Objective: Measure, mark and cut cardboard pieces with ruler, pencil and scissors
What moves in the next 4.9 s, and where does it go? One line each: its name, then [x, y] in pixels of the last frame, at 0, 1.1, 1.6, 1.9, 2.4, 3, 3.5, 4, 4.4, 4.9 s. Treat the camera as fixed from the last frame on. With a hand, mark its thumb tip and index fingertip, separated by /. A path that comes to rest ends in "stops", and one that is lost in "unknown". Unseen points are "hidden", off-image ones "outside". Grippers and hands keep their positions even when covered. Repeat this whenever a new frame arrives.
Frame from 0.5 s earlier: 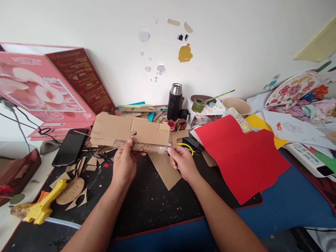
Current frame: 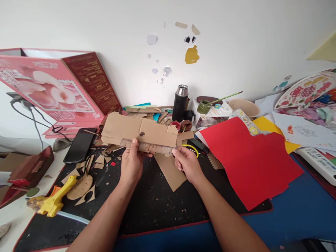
left hand: [137, 138]/[145, 142] [145, 140]/[144, 141] stops
right hand: [173, 149]/[177, 158] [172, 150]/[170, 158] stops

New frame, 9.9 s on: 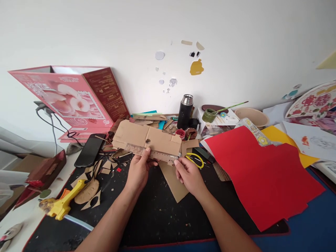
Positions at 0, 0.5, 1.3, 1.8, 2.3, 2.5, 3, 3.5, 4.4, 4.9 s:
cardboard piece with round hole: [148, 140] [147, 140] [146, 141] [152, 140] [150, 144] stops

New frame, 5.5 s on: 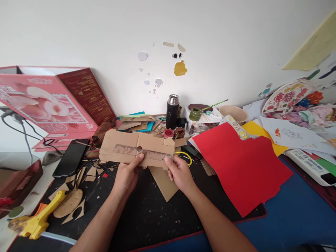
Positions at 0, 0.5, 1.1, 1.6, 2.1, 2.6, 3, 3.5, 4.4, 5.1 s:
cardboard piece with round hole: [138, 148] [137, 148] [136, 147] [135, 148] [136, 148] [137, 146] [95, 147] [81, 148] [119, 146] [153, 168]
clear plastic ruler: [142, 153] [141, 153] [140, 152] [140, 154] [141, 153] [143, 153] [155, 145] [151, 152] hidden hidden
left hand: [145, 153]/[140, 150] [145, 153]/[141, 150] [139, 151]/[138, 146] [141, 151]/[138, 148] [142, 151]/[139, 148] [143, 152]/[143, 149] [102, 145]/[105, 144] [86, 148]/[88, 144] [126, 151]/[131, 146] [125, 157]/[140, 155]
right hand: [164, 156]/[166, 166] [164, 156]/[165, 165] [162, 158]/[167, 170] [161, 160]/[165, 171] [162, 158]/[165, 169] [163, 157]/[163, 164] [171, 151]/[168, 161] [160, 152]/[157, 160] [141, 159]/[145, 175] [175, 164]/[186, 176]

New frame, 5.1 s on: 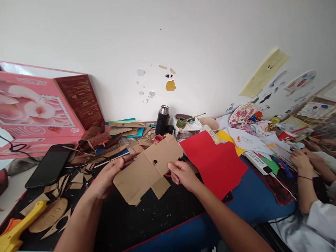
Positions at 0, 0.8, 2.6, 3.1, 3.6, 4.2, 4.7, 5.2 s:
cardboard piece with round hole: [149, 168] [137, 147] [167, 183] [170, 186] [173, 194] [172, 194] [180, 188] [123, 145]
long plain cardboard strip: [160, 186] [156, 176] [130, 151] [129, 151] [134, 155] [130, 121] [103, 126] [103, 126]
left hand: [127, 157]/[136, 157] [129, 155]/[128, 152] [144, 185]/[149, 185] [146, 187]/[152, 189] [146, 192]/[149, 194] [140, 193]/[148, 195] [138, 194]/[144, 198] [115, 157]/[118, 155]
right hand: [169, 163]/[176, 174] [157, 192]/[165, 178] [145, 147]/[155, 149] [150, 150]/[151, 151] [148, 159]/[153, 158] [146, 121]/[149, 128] [105, 112]/[108, 110] [148, 138]/[151, 148]

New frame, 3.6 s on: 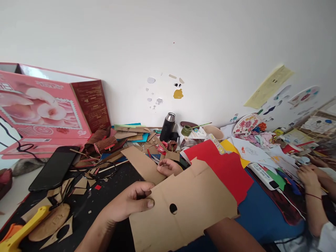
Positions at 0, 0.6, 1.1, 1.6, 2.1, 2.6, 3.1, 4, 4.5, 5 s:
cardboard piece with round hole: [181, 208] [181, 208] [190, 202] [131, 152] [111, 144] [122, 146] [142, 154] [147, 156] [145, 157] [158, 170]
long plain cardboard strip: [144, 165] [145, 130] [121, 136] stops
scissors with yellow and orange handles: [171, 171] [171, 171] [171, 171] [171, 171] [171, 171] [171, 171] [171, 173] [171, 177] [173, 194] [171, 203]
left hand: [154, 204]/[156, 205] [149, 205]/[155, 207] [148, 206]/[152, 211] [123, 165]/[125, 162] [109, 157]/[110, 149] [117, 159]/[118, 151] [137, 163]/[136, 156] [142, 165]/[140, 161] [141, 166]/[138, 162] [154, 174]/[151, 170]
right hand: [154, 168]/[159, 166] [154, 128]/[156, 135] [114, 118]/[117, 115] [154, 145]/[156, 155] [161, 189]/[162, 194] [169, 179]/[166, 176] [173, 178]/[172, 170] [173, 181]/[174, 176] [174, 200]/[177, 196] [168, 199]/[173, 197]

